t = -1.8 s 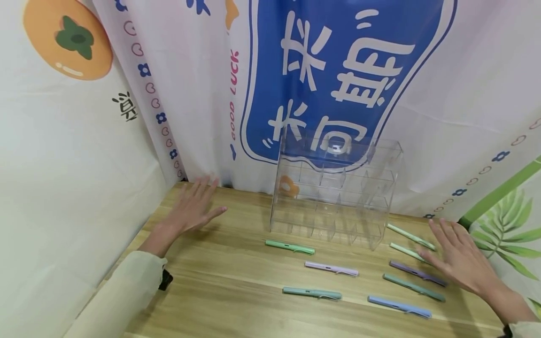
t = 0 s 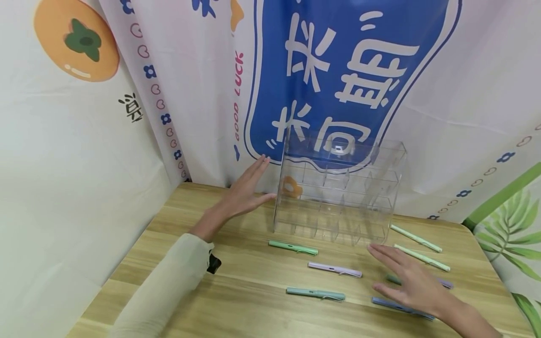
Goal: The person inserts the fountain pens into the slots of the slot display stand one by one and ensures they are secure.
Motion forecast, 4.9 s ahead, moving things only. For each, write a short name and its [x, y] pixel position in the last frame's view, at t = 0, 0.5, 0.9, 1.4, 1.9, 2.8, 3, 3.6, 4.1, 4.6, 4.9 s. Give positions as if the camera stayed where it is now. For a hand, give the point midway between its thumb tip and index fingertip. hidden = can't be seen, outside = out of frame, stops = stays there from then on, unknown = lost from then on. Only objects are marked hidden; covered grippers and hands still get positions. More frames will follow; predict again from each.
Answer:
teal fountain pen: [315, 294] [315, 294] [315, 294] [315, 294] [316, 294] [316, 295] [317, 295] [319, 286] [326, 272] [333, 255] [339, 241]
left hand: [265, 177] [274, 173] stops
right hand: [362, 265] [337, 279] [325, 287] [318, 293] [316, 297] [316, 296] [317, 295] [322, 286] [328, 273] [336, 256] [343, 243]

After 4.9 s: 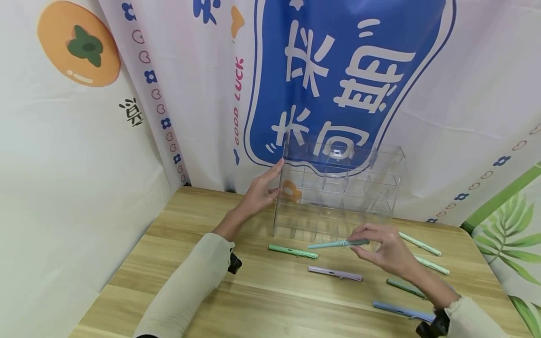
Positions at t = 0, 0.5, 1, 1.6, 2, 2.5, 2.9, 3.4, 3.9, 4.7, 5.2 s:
teal fountain pen: [339, 244] [348, 221] [349, 204] [344, 186] [340, 179] [331, 170] [324, 168] [317, 168] [308, 169] [303, 170] [303, 170]
right hand: [343, 246] [353, 224] [354, 207] [348, 187] [344, 179] [333, 171] [326, 168] [317, 166] [306, 166] stops

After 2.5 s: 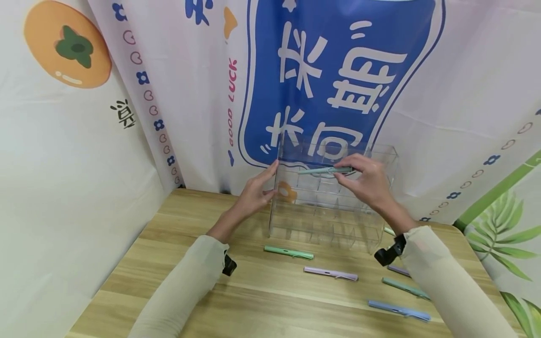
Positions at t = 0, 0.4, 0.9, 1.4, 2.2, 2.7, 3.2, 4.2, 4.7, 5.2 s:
teal fountain pen: [325, 171] [319, 169] [312, 169] [302, 169] [297, 171] stops
right hand: [328, 171] [321, 168] [312, 167] [301, 167] [295, 167] [298, 168] [311, 168] [333, 198] [335, 224] [336, 248]

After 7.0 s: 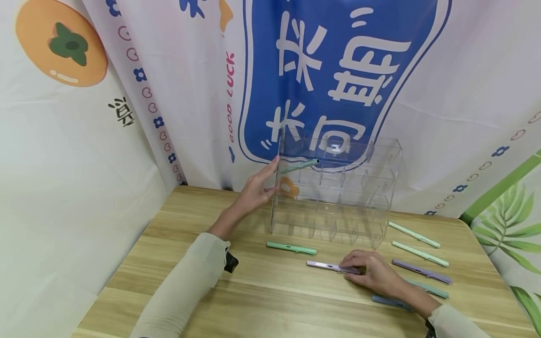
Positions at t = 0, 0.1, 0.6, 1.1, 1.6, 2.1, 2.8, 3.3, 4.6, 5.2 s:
light lavender fountain pen: [334, 268] [334, 268] [334, 269] [335, 268] [337, 265] [342, 257] [353, 241] [360, 217] [361, 174] [357, 168]
right hand: [333, 272] [333, 271] [333, 270] [335, 269] [339, 265] [345, 258] [356, 243] [363, 221] [366, 178] [359, 170]

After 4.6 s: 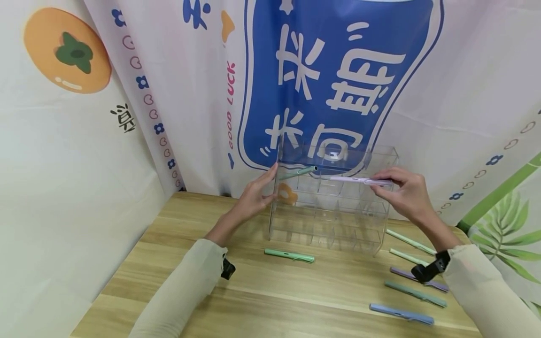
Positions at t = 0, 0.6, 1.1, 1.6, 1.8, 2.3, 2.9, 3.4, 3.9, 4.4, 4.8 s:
light lavender fountain pen: [358, 180] [355, 174] [346, 176] stops
right hand: [364, 184] [357, 176] [348, 175] [342, 177] [342, 177] [341, 178] [352, 175] [356, 185] [340, 212] [322, 235] [309, 246]

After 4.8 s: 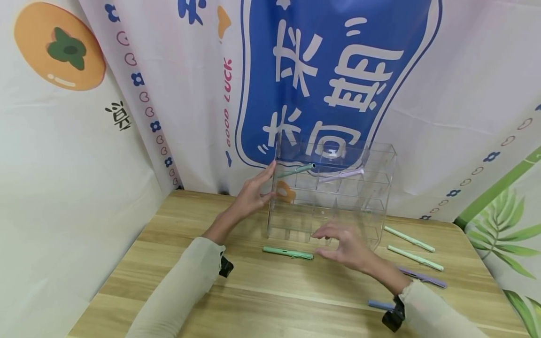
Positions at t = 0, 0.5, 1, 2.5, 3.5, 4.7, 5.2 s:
bright green fountain pen: [288, 253] [288, 253] [287, 252] [288, 256] [302, 256] [328, 248] [344, 240]
right hand: [307, 244] [295, 253] [290, 257] [287, 258] [303, 257] [328, 249] [344, 241]

